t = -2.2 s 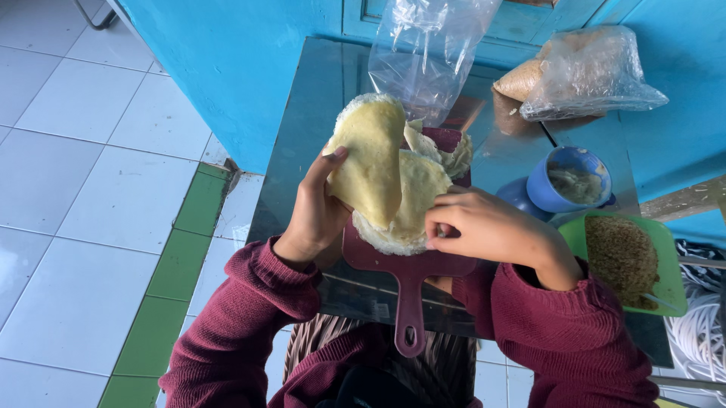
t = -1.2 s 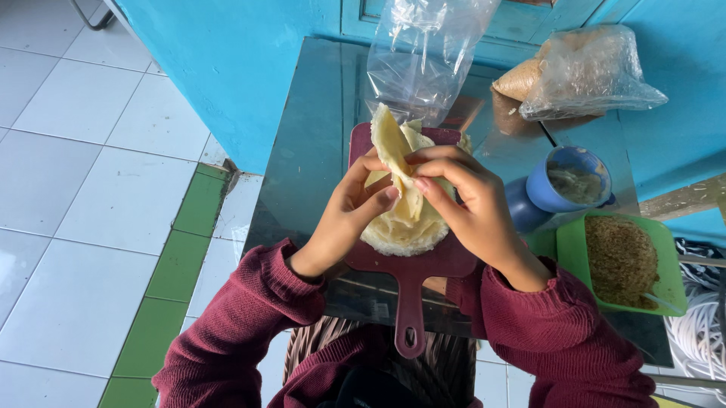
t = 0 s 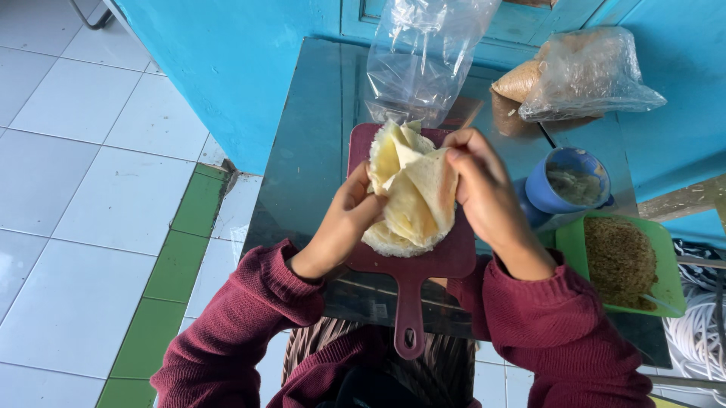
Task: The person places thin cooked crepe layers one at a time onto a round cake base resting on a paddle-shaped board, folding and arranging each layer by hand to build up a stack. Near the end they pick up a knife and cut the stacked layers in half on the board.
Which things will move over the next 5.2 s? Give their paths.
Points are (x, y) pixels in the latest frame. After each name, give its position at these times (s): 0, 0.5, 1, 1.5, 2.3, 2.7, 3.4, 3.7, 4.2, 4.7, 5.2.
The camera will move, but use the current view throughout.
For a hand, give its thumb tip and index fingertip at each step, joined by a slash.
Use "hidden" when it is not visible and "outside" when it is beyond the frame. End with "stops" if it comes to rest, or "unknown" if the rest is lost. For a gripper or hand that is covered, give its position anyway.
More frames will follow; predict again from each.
bunch of thin yellow crepes: (397, 181) (389, 176) (387, 185) (391, 191) (344, 221) (317, 155) (331, 160) (341, 159) (345, 159) (354, 154) (360, 153)
thin pale round crepe: (431, 181) (412, 170) (439, 157) (436, 146) (517, 167) (463, 165) (403, 195) (401, 203) stops
left hand: (384, 196)/(396, 166) (392, 190)/(394, 157) (375, 184)/(384, 150) (372, 166)/(386, 145) (343, 193)/(373, 183) (321, 145)/(323, 130) (312, 139)/(342, 127) (319, 140)/(339, 123) (326, 141)/(340, 123) (335, 143)/(345, 121) (343, 144)/(353, 124)
right hand: (455, 151)/(448, 149) (399, 202)/(413, 157) (466, 160)/(466, 155) (465, 142)/(452, 130) (552, 125)/(533, 119) (491, 121)/(485, 121) (379, 225)/(382, 214) (412, 183)/(413, 186) (451, 220)/(441, 209) (438, 179)/(444, 168) (438, 176)/(445, 168)

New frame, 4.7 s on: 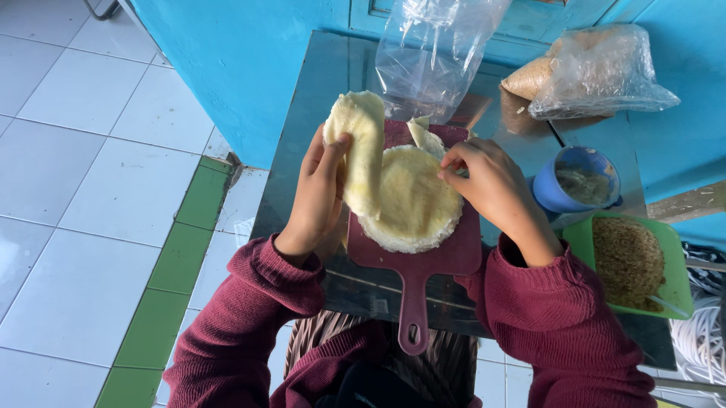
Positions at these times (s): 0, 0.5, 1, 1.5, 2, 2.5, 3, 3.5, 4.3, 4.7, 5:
bunch of thin yellow crepes: (360, 150) (365, 149) (370, 149) (385, 144) (395, 148) (396, 155) (406, 178) (409, 196) (363, 206) (363, 213) (360, 212)
thin pale round crepe: hidden hidden hidden hidden hidden hidden (445, 152) (448, 185) (450, 199) (426, 198) (424, 198)
left hand: (341, 139)/(351, 116) (349, 140)/(359, 119) (352, 143)/(361, 117) (372, 171)/(365, 116) (403, 197)/(392, 130) (381, 172)/(395, 138) (391, 191)/(398, 144) (390, 190)/(406, 157) (366, 184)/(392, 179) (369, 183)/(393, 180) (364, 180)/(387, 173)
right hand: (443, 176)/(449, 166) (443, 174)/(451, 165) (453, 191)/(446, 176) (452, 225)/(454, 216) (411, 188)/(415, 175) (421, 180)/(424, 174) (476, 131)/(477, 129) (437, 155)/(432, 135) (438, 167)/(431, 141) (412, 183)/(423, 164) (409, 187)/(418, 174)

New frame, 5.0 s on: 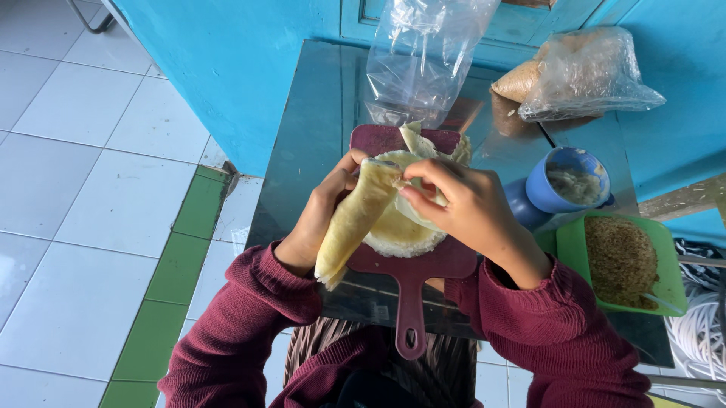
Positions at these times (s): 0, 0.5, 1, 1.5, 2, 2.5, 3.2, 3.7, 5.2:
bunch of thin yellow crepes: (356, 218) (346, 207) (333, 193) (337, 216) (338, 239) (311, 229) (318, 239) (310, 245) (348, 186)
thin pale round crepe: (420, 202) (431, 199) (467, 193) (431, 197) (417, 209) (404, 195) (400, 199) (397, 199) (400, 213)
left hand: (359, 185)/(382, 178) (341, 173)/(356, 161) (323, 158)/(336, 148) (351, 168)/(379, 168) (394, 210)/(401, 207) (361, 176)/(371, 175) (369, 212)/(373, 203) (358, 227)/(371, 210) (340, 150)/(357, 124)
right hand: (404, 191)/(412, 177) (420, 172)/(432, 171) (461, 158)/(446, 150) (479, 178)/(474, 162) (453, 206)/(431, 176) (450, 175)/(444, 172) (435, 221)/(432, 211) (428, 216)/(423, 211) (382, 192)/(372, 166)

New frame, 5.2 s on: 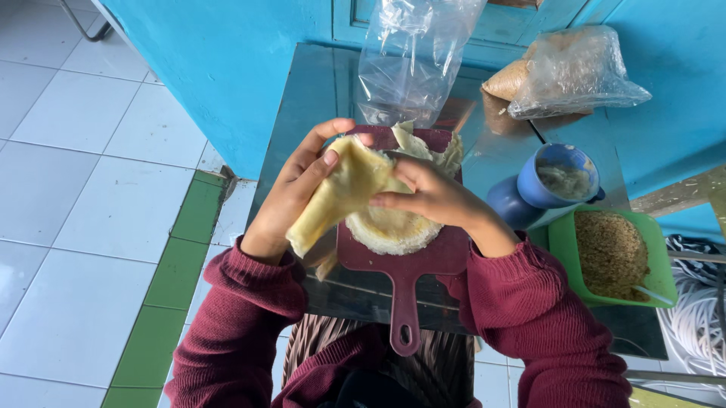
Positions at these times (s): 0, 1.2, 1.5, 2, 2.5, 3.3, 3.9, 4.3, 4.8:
bunch of thin yellow crepes: (344, 187) (380, 152) (376, 149) (372, 150) (370, 150) (378, 158) (392, 179) (371, 158) (379, 161)
thin pale round crepe: hidden hidden hidden hidden hidden hidden (412, 167) (403, 149) (413, 150)
left hand: (335, 152)/(351, 126) (365, 185)/(377, 142) (384, 201)/(377, 134) (388, 193)/(377, 146) (389, 197)/(366, 136) (391, 201)/(370, 141) (384, 199)/(392, 168) (367, 183)/(377, 158) (370, 191)/(364, 184)
right hand: (377, 192)/(368, 167) (405, 201)/(395, 163) (392, 208)/(383, 162) (408, 184)/(405, 171) (403, 192)/(405, 178) (398, 197)/(399, 180) (421, 163)/(419, 161) (436, 146)/(430, 146) (433, 147)/(437, 153)

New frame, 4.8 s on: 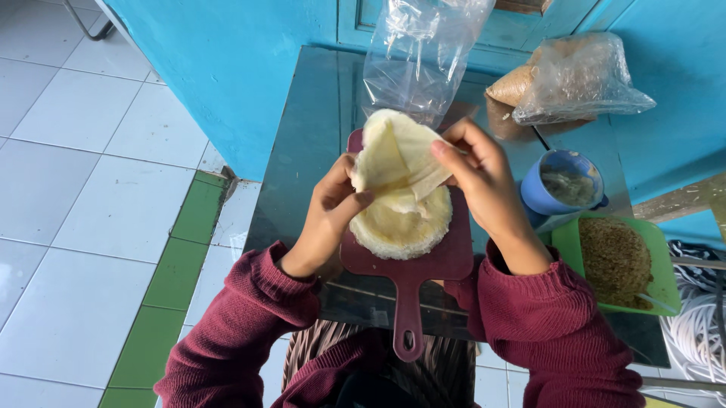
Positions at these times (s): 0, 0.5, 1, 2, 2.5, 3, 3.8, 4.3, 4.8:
bunch of thin yellow crepes: (381, 164) (384, 199) (374, 159) (374, 166) (344, 176) (317, 180) (317, 184) (317, 179) (327, 161)
thin pale round crepe: (415, 153) (412, 196) (429, 140) (456, 147) (463, 138) (489, 144) (399, 198) stops
left hand: (373, 194)/(366, 187) (385, 182)/(386, 175) (340, 163)/(344, 157) (325, 151)/(336, 150) (276, 156)/(288, 147) (277, 150)/(290, 136) (285, 148)/(301, 138) (290, 146)/(304, 139) (301, 135)/(312, 131)
right hand: (435, 151)/(439, 156) (403, 185)/(397, 167) (462, 129)/(469, 129) (493, 108)/(492, 117) (520, 94)/(513, 104) (511, 101)/(494, 104) (367, 224)/(384, 214) (369, 232)/(391, 221) (367, 246)/(384, 230)

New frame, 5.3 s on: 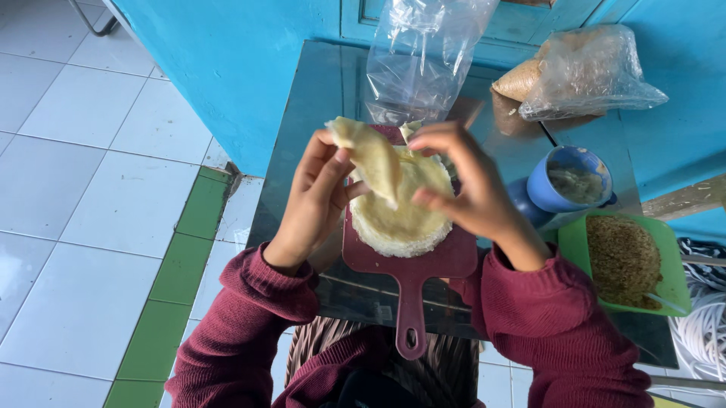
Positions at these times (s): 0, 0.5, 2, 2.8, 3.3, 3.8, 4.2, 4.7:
bunch of thin yellow crepes: (371, 156) (404, 168) (383, 154) (385, 170) (396, 184) (392, 180) (413, 189) (417, 198)
left hand: (340, 154)/(350, 142) (365, 167)/(370, 140) (392, 191)/(395, 184) (387, 185)/(388, 179) (394, 197)/(395, 174) (385, 186)/(392, 168) (399, 192)/(400, 153) (413, 207)/(403, 168)
right hand: (412, 189)/(422, 144) (429, 169)/(424, 156) (407, 189)/(410, 174) (412, 188)/(412, 177) (414, 183)/(416, 171) (396, 207)/(409, 180) (429, 180)/(423, 169) (437, 172)/(425, 159)

